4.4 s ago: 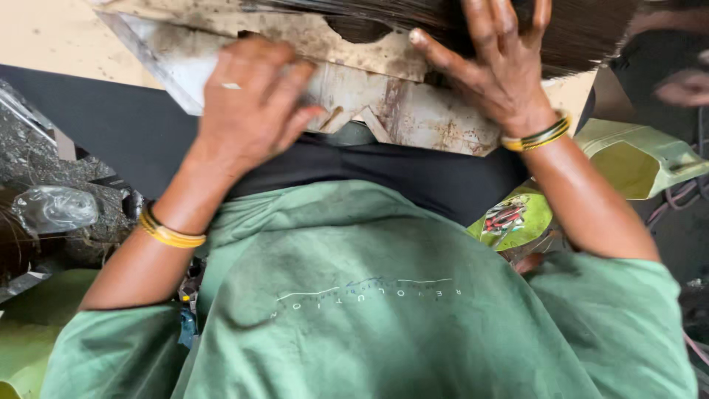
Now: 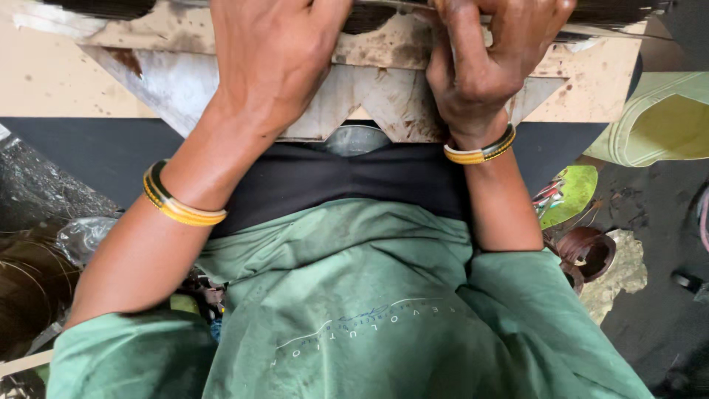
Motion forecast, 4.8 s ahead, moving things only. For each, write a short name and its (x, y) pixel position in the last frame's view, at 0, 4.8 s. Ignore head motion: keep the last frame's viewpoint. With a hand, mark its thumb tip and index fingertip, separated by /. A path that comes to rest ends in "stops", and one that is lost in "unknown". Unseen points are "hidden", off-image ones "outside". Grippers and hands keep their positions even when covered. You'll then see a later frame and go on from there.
right hand: (443, 11)/outside (523, 81)/(552, 85)

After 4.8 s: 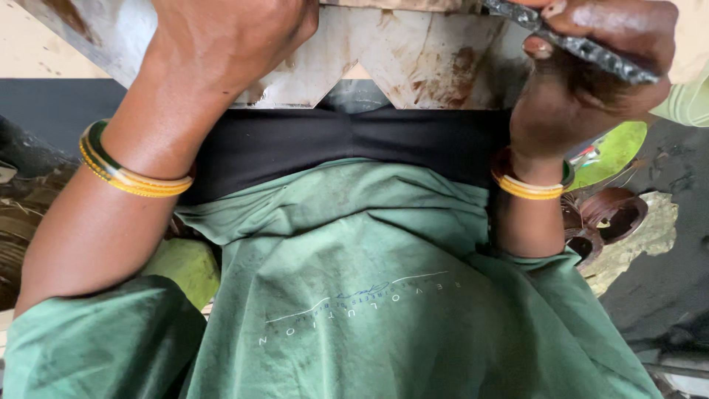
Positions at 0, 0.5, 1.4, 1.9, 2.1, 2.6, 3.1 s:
stained notched metal plate: (357, 42) (357, 42) (357, 42) (357, 42) (357, 42) (358, 38) (381, 75)
black-handled knife tool: (576, 45) outside outside outside outside hidden hidden

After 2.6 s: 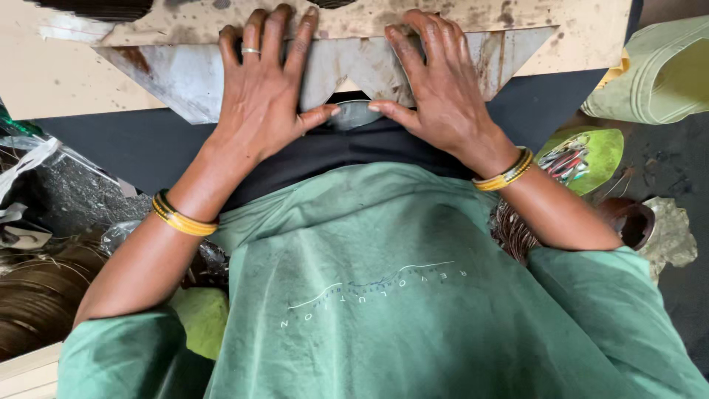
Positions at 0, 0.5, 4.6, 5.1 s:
stained notched metal plate: (348, 63) (369, 88) hidden hidden
left hand: (337, 112)/(308, 16) (347, 111)/(334, 54) unknown
right hand: (376, 104)/(394, 25) (403, 108)/(447, 57) outside outside

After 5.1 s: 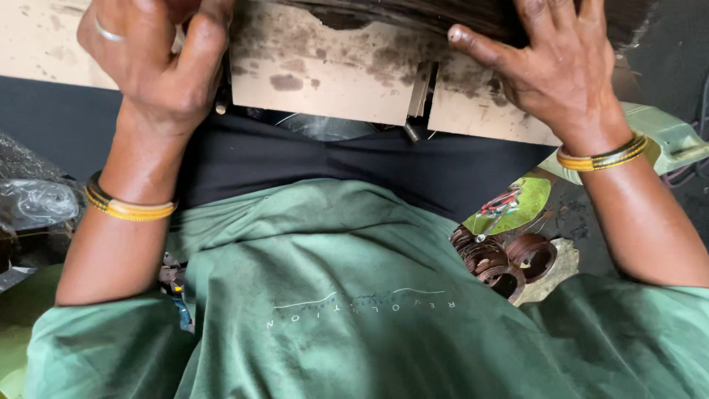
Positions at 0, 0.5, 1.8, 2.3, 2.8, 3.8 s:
clean silver notched metal plate: hidden hidden outside outside outside (382, 82)
left hand: (205, 23)/(202, 29) (186, 1)/(192, 25) outside outside unknown
right hand: (511, 47)/(461, 33) (457, 69)/(438, 38) outside outside (586, 91)/outside (398, 121)/(424, 64)

